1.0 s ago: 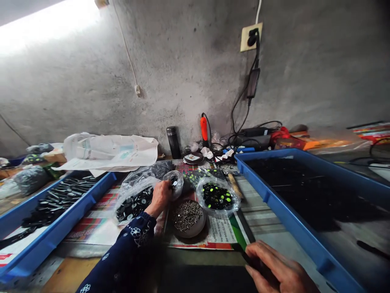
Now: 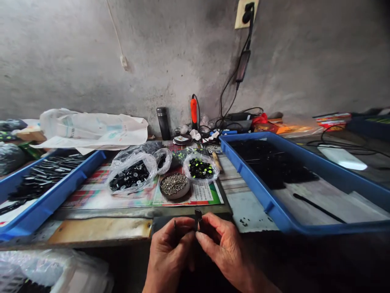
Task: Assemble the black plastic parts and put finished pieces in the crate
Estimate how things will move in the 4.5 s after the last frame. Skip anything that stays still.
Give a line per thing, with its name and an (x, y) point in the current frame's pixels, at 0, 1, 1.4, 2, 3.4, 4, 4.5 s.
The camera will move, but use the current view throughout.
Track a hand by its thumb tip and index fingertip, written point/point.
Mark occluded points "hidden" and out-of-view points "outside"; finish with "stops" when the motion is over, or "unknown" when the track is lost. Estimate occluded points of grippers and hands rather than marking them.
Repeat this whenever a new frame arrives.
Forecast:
long black plastic arm with a round end: (200, 227) (191, 266) (191, 269) (194, 272) (193, 279) (194, 269) (192, 273)
small black plastic disc: (170, 215) (169, 245) (171, 245) (171, 245) (171, 246) (186, 260) (191, 259)
left hand: (197, 232)/(194, 229) (190, 246)/(187, 246) (192, 250)/(188, 248) (191, 249)/(186, 252) (192, 252)/(186, 244) (192, 265)/(190, 274) (197, 268)/(196, 274)
right hand: (199, 232)/(201, 238) (189, 270)/(194, 280) (190, 273)/(191, 281) (191, 276)/(196, 286) (188, 278)/(190, 290) (190, 275)/(187, 262) (189, 281)/(184, 259)

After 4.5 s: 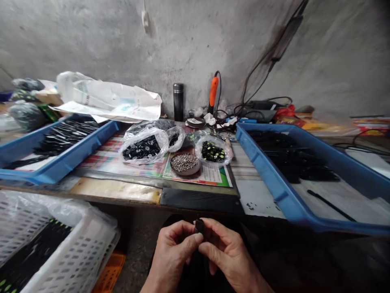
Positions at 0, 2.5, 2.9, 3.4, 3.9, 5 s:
long black plastic arm with a round end: (199, 236) (133, 205) (153, 219) (182, 229) (194, 244) (200, 245)
round black plastic cover: hidden (149, 158) (172, 202) (189, 220) (197, 238) (203, 239)
left hand: (205, 233)/(202, 238) (130, 203)/(139, 212) (154, 217)/(159, 227) (183, 229)/(183, 239) (196, 243)/(195, 255) (205, 243)/(200, 255)
right hand: (197, 241)/(192, 225) (148, 158)/(150, 155) (173, 200)/(169, 196) (192, 212)/(190, 216) (199, 229)/(197, 234) (200, 222)/(200, 233)

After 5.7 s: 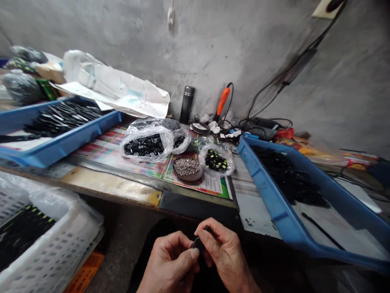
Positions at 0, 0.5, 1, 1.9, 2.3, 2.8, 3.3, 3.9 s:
long black plastic arm with a round end: (197, 247) (180, 219) (171, 211) (181, 220) (187, 227) (193, 229) (193, 228) (191, 231)
round black plastic cover: (199, 243) (182, 218) (173, 210) (183, 219) (189, 226) (195, 229) (195, 228) (192, 231)
small metal screw: hidden hidden hidden (187, 223) (191, 231) hidden hidden hidden
left hand: (203, 246)/(194, 257) (184, 224)/(177, 236) (175, 211)/(170, 224) (187, 223)/(180, 231) (194, 233)/(187, 239) (203, 242)/(193, 247) (203, 241)/(193, 251) (203, 243)/(192, 253)
right hand: (198, 228)/(197, 241) (199, 183)/(194, 176) (194, 180)/(190, 175) (192, 221)/(193, 234) (198, 228)/(195, 243) (189, 232)/(191, 240) (189, 231)/(189, 240) (191, 233)/(192, 242)

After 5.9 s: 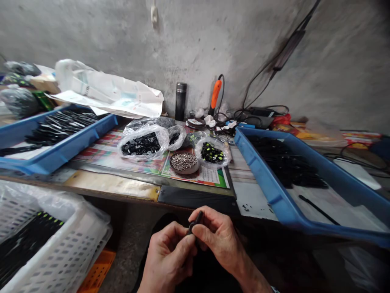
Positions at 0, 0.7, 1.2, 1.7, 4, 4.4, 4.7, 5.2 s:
long black plastic arm with a round end: (193, 227) (193, 227) (193, 231) (198, 244) hidden (176, 209) (181, 211) (187, 219)
round black plastic cover: (194, 226) (194, 226) (195, 228) (200, 242) hidden (177, 209) (182, 210) (188, 219)
small black and green cap: hidden hidden hidden hidden hidden (216, 156) (204, 193) (205, 214)
left hand: (201, 234)/(193, 248) (201, 235)/(193, 246) (201, 235)/(193, 249) (201, 245)/(196, 256) unknown
right hand: (190, 224)/(190, 225) (191, 227)/(191, 226) (193, 228)/(190, 227) (202, 223)/(196, 238) (215, 157)/(215, 158) (216, 158)/(218, 160) (207, 192)/(206, 195) (203, 214)/(203, 214)

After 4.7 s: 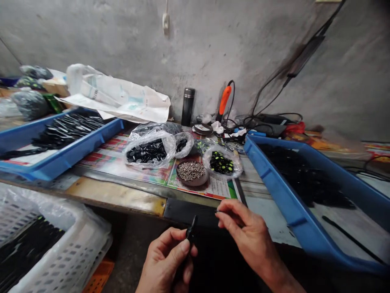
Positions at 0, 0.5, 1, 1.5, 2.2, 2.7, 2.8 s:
long black plastic arm with a round end: (191, 234) (198, 245) (201, 251) (205, 254) (206, 255) (211, 259) (210, 260)
round black plastic cover: (192, 234) (199, 245) (203, 251) (206, 255) (207, 256) (212, 262) (212, 262)
small black and green cap: (216, 212) (219, 240) (213, 262) (209, 257) hidden hidden hidden
left hand: (193, 239)/(189, 241) (204, 253)/(198, 251) (206, 261)/(199, 257) (209, 265)/(205, 261) (209, 268)/(204, 264) (219, 278)/(209, 275) (216, 274)/(210, 278)
right hand: (220, 212)/(219, 215) (217, 241)/(217, 240) (214, 262)/(214, 271) (208, 260)/(208, 260) (206, 257)/(212, 247) (206, 264)/(215, 238) (210, 261)/(216, 239)

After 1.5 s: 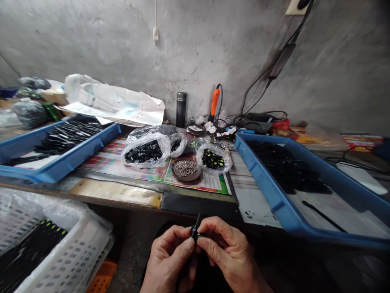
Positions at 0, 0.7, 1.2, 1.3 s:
left hand: (196, 237)/(195, 238) (197, 240)/(195, 242) (203, 244)/(198, 248) (202, 244)/(199, 250)
right hand: (197, 237)/(198, 237) (195, 233)/(202, 228) (195, 239)/(204, 219) (199, 238)/(204, 220)

